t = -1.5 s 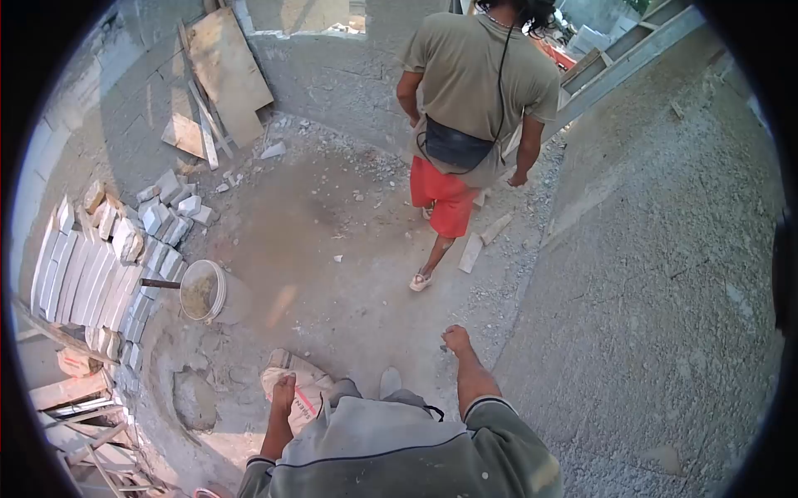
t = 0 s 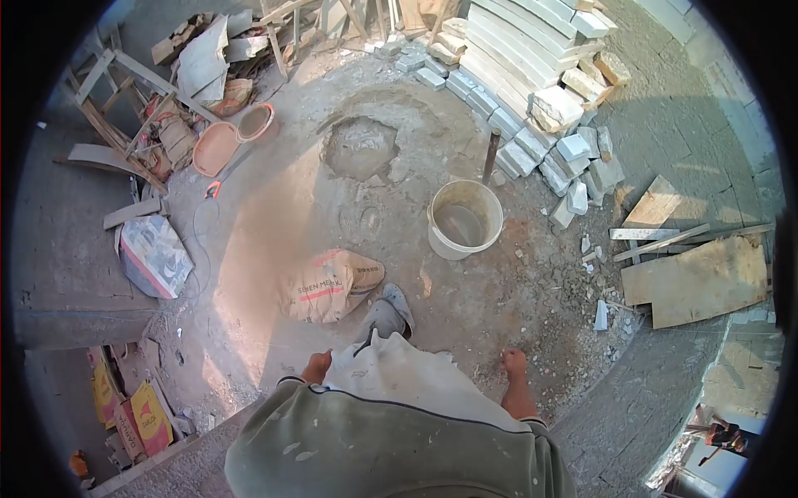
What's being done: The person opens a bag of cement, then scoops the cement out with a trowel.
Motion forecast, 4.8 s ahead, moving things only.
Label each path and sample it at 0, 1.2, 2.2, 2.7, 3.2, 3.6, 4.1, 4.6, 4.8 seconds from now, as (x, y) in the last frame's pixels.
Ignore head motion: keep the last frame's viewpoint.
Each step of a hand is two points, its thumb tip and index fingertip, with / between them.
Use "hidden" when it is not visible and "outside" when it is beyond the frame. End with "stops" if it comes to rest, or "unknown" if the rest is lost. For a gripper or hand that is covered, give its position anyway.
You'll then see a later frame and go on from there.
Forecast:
white plastic bucket with yellow handle: (464, 219) (464, 219) (507, 235) (531, 247) (531, 235) stops
left hand: (333, 353)/(330, 353) (372, 371)/(365, 382) (422, 341)/(405, 357) (458, 301)/(445, 311) (420, 337)/(415, 346) (344, 363)/(350, 374) (282, 306)/(282, 317) (295, 293)/(277, 294) (287, 286)/(272, 288)
right hand: (501, 351)/(500, 353) (475, 254)/(475, 267) (537, 249)/(539, 252) (556, 261)/(561, 266) (521, 241)/(524, 241) (419, 255)/(421, 256) (344, 266)/(351, 264) (347, 256)/(361, 260) (354, 253)/(367, 262)

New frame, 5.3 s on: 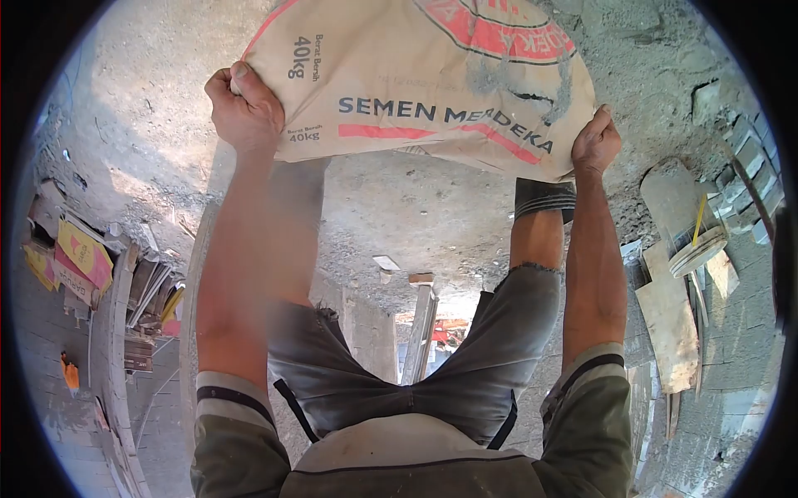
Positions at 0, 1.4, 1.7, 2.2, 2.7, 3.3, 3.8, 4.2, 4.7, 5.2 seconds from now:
brown paper cement bag: (418, 77) (432, 72) (464, 76) (467, 82) (469, 86) (470, 84) (449, 88) (444, 83) (427, 93) (427, 91)
left hand: (244, 57)/(231, 74) (546, 110)/(528, 89) (526, 78)/(488, 53) (538, 85)/(498, 64) (543, 100)/(506, 71) (555, 138)/(552, 135) (542, 151)/(551, 151) (556, 154)/(558, 145) (546, 158)/(552, 157) (552, 175)/(555, 169)
right hand: (604, 105)/(589, 110) (568, 149)/(581, 144) (567, 149)/(581, 147) (563, 140)/(575, 142) (561, 134)/(569, 130) (579, 155)/(601, 147) (585, 139)/(579, 133) (578, 130)/(580, 130) (571, 133)/(572, 127) (591, 130)/(601, 118)

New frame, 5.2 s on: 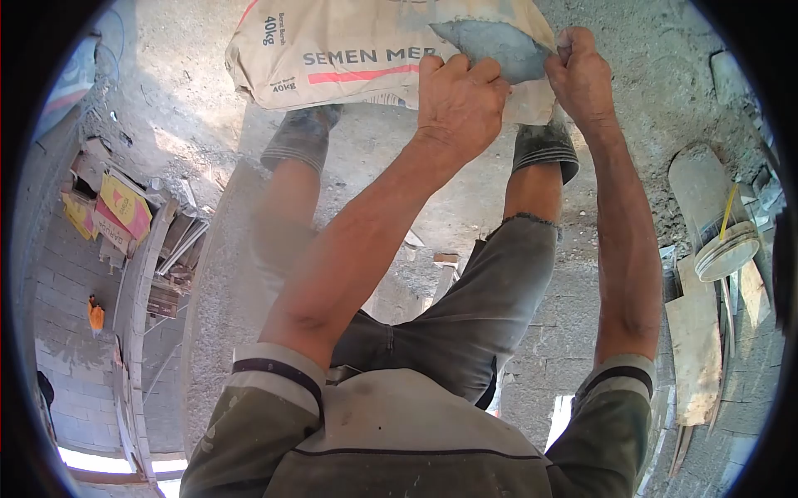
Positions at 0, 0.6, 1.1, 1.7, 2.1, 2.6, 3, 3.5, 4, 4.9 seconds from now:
brown paper cement bag: (389, 45) (391, 45) (392, 46) (397, 43) (395, 34) (397, 35) (400, 33) (394, 30) stops
left hand: (498, 98)/(499, 92) (531, 99)/(530, 96) (535, 113)/(524, 114) (493, 147)/(487, 146) (508, 138)/(481, 125) (501, 124)/(479, 151) (482, 129)/(472, 154) (494, 133)/(491, 141) (504, 133)/(502, 148) (473, 174)/(464, 187)
right hand: (547, 55)/(557, 41) (555, 65)/(563, 63) (550, 78)/(562, 82) (554, 97)/(553, 107) (557, 75)/(577, 76) (568, 91)/(569, 91) (540, 92)/(557, 105) (495, 118)/(490, 140) (521, 109)/(523, 126) (535, 101)/(533, 118)

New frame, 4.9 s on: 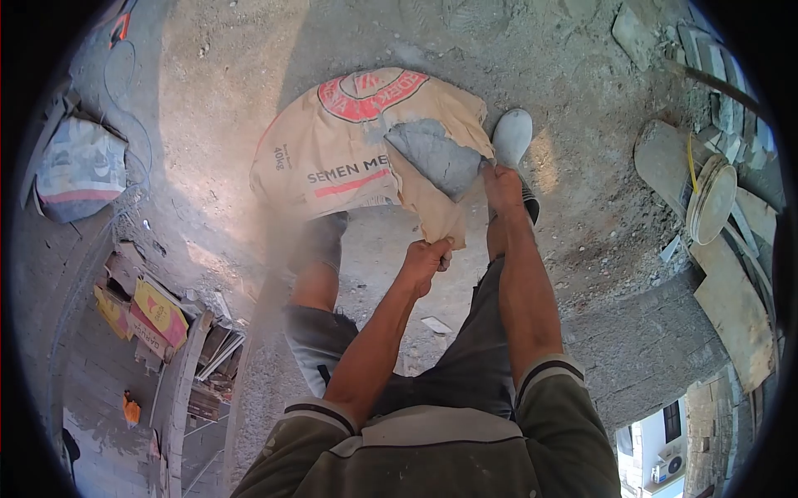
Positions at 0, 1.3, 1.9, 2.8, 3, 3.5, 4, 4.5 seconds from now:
brown paper cement bag: (370, 147) (325, 167) stops
left hand: (450, 240)/(447, 252) (142, 453)/(135, 445) (219, 436)/(219, 435) (194, 349)/(192, 342) (192, 339)/(189, 333) (158, 362)/(159, 360) (146, 347)/(153, 347) (141, 360)/(149, 359)
right hand: (482, 165)/(489, 179) (142, 363)/(125, 356) (128, 337)/(128, 326) (145, 337)/(143, 329) (138, 335)/(132, 325) (121, 329)/(119, 324) (112, 321)/(111, 313) (92, 306)/(92, 305)

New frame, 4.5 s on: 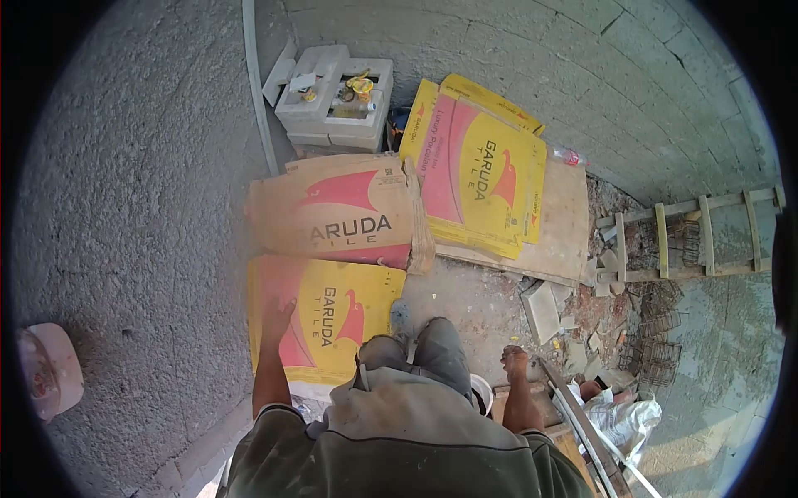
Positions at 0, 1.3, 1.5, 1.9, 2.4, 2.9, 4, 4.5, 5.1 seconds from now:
brown Garuda Tile cardboard box: (339, 214) (321, 267) (322, 286) (329, 291) (329, 319) stops
black backpack: hidden (331, 197) (331, 197) (331, 197) (331, 197) (331, 197) (320, 212) (326, 204) (329, 195)
left hand: (298, 305)/(281, 300) (379, 290)/(364, 287) (372, 216)/(359, 208) (349, 234)/(347, 244) (331, 279)/(341, 266) (353, 231)/(355, 242) (311, 213)/(313, 213) (336, 207)/(338, 212) (332, 205)/(331, 200)
right hand: (500, 352)/(500, 350) (404, 229)/(408, 225) (403, 265)/(406, 262) (407, 260)/(409, 259) (368, 215)/(369, 214) (374, 212)/(370, 211) (359, 219)/(359, 219) (362, 209)/(365, 210) (356, 209)/(355, 203)

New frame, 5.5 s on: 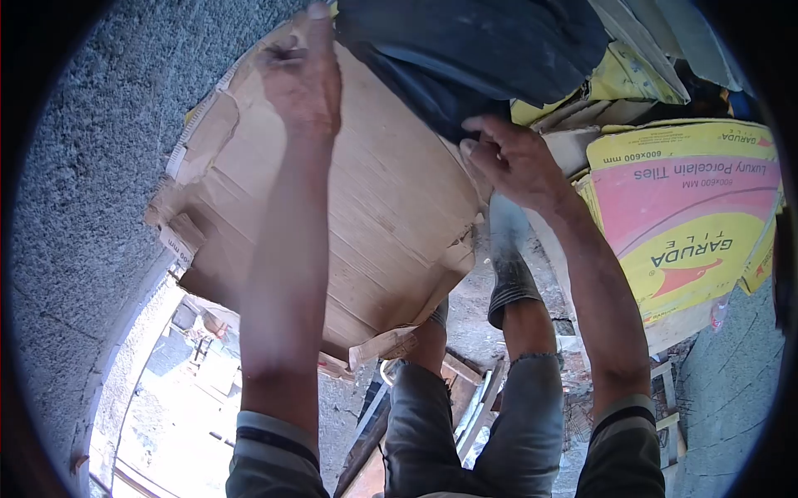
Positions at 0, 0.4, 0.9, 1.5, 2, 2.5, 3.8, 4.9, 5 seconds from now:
black backpack: (468, 52) (464, 57) (452, 34) (471, 41) (426, 35) (435, 48) (480, 7) (491, 7) outside
metal trowel with pale handle: hidden hidden hidden hidden (467, 96) (513, 222) (486, 212) stops
left hand: (340, 16)/(306, 44) (352, 111)/(347, 117) (379, 104)/(368, 113) (387, 127)/(377, 128) (398, 117)/(390, 124) (363, 169)/(350, 162) (381, 81)/(382, 96) (499, 72)/(480, 110) (485, 60)/(477, 93)
right hand: (474, 145)/(476, 134) (479, 59)/(494, 49) (422, 86)/(425, 84) (463, 61)/(470, 50) (499, 130)/(531, 122) (602, 294)/(588, 297) (409, 102)/(416, 89) (550, 131)/(543, 130) (551, 127)/(549, 128)

